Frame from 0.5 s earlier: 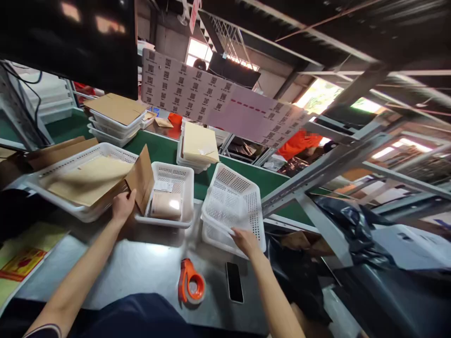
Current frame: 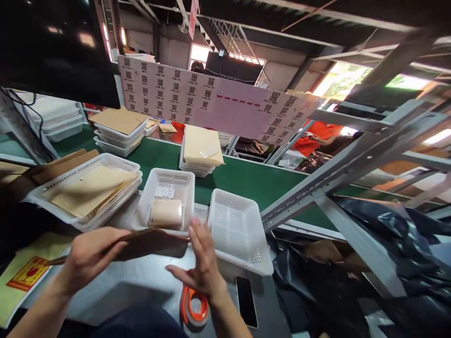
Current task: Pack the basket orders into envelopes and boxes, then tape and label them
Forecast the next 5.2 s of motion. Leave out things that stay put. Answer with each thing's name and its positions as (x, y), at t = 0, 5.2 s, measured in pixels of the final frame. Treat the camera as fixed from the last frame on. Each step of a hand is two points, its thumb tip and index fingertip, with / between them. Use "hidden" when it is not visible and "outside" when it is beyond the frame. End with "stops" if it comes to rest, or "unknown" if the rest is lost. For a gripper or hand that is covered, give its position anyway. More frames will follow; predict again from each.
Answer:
brown cardboard shipping box: (144, 245) (153, 254)
right hand: (174, 260)/(185, 225) (155, 272)/(166, 250)

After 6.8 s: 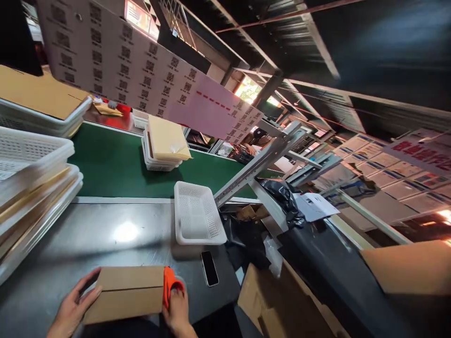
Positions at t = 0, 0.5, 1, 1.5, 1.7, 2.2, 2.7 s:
brown cardboard shipping box: (127, 293) (122, 293) (113, 287) (118, 284) (112, 291) (112, 291) (121, 288)
orange tape dispenser: (173, 286) (163, 261) (138, 290) (130, 288) (136, 291) (132, 290) (138, 286)
left hand: (101, 282)/(99, 270) (101, 283)/(101, 269) (102, 279)/(107, 289) (97, 282)/(97, 289) (64, 285)/(60, 298) (77, 290)/(86, 281) (100, 305)/(104, 273)
right hand: (154, 313)/(159, 292) (173, 273)/(169, 280) (147, 307)/(150, 299) (138, 304)/(141, 299) (138, 304)/(150, 297) (135, 299)/(149, 293) (136, 299)/(147, 292)

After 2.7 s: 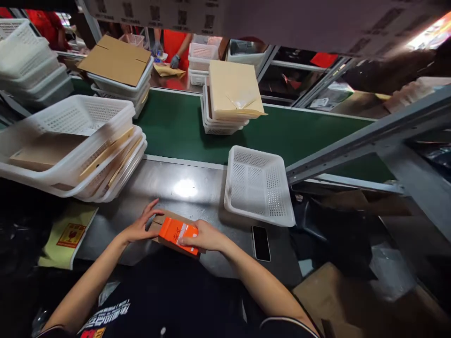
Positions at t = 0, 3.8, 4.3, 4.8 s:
brown cardboard shipping box: (169, 230) (164, 241) (170, 237) (169, 231)
beige product box: (48, 150) hidden (168, 241) (170, 235)
orange tape dispenser: (180, 235) (217, 241) stops
right hand: (178, 244)/(189, 242) (199, 237)/(215, 209) (186, 249)/(184, 222) (183, 234)/(190, 214)

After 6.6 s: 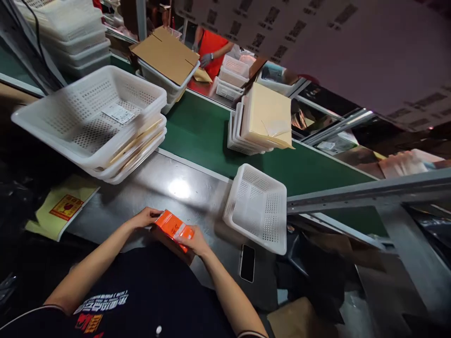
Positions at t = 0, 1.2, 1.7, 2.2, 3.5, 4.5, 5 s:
brown cardboard shipping box: (169, 240) (171, 233) (171, 233) (177, 233) (148, 209) (168, 234) (174, 234)
orange tape dispenser: (175, 230) (180, 238) (188, 241) (197, 245) hidden (208, 250) (219, 252)
left hand: (165, 221)/(168, 217) (156, 212)/(152, 219) (152, 218)/(162, 219) (161, 230)/(167, 214) (162, 231)/(167, 233) (155, 204)/(150, 187) (141, 117)/(133, 114)
right hand: (176, 239)/(176, 236) (179, 247)/(188, 249) unknown

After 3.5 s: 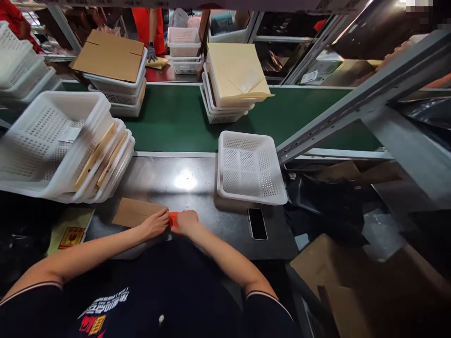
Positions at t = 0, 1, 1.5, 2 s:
brown cardboard shipping box: (140, 214) (158, 230) (164, 227) (164, 227)
left hand: (162, 228)/(168, 228) (138, 207)/(129, 194) (84, 134)/(77, 134) (64, 126)/(69, 130)

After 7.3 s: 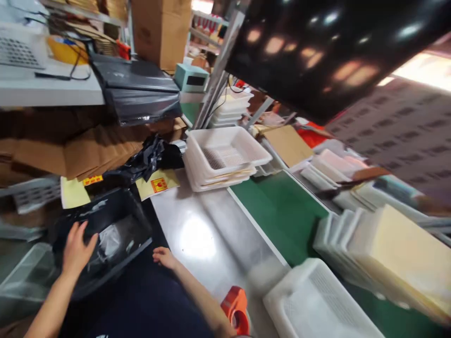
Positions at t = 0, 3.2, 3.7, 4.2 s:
small brown cardboard box: hidden (260, 239) (233, 244) (214, 253)
right hand: (148, 254)/(152, 253) (295, 251)/(295, 248) (240, 262)/(247, 246) (219, 257)/(225, 251)

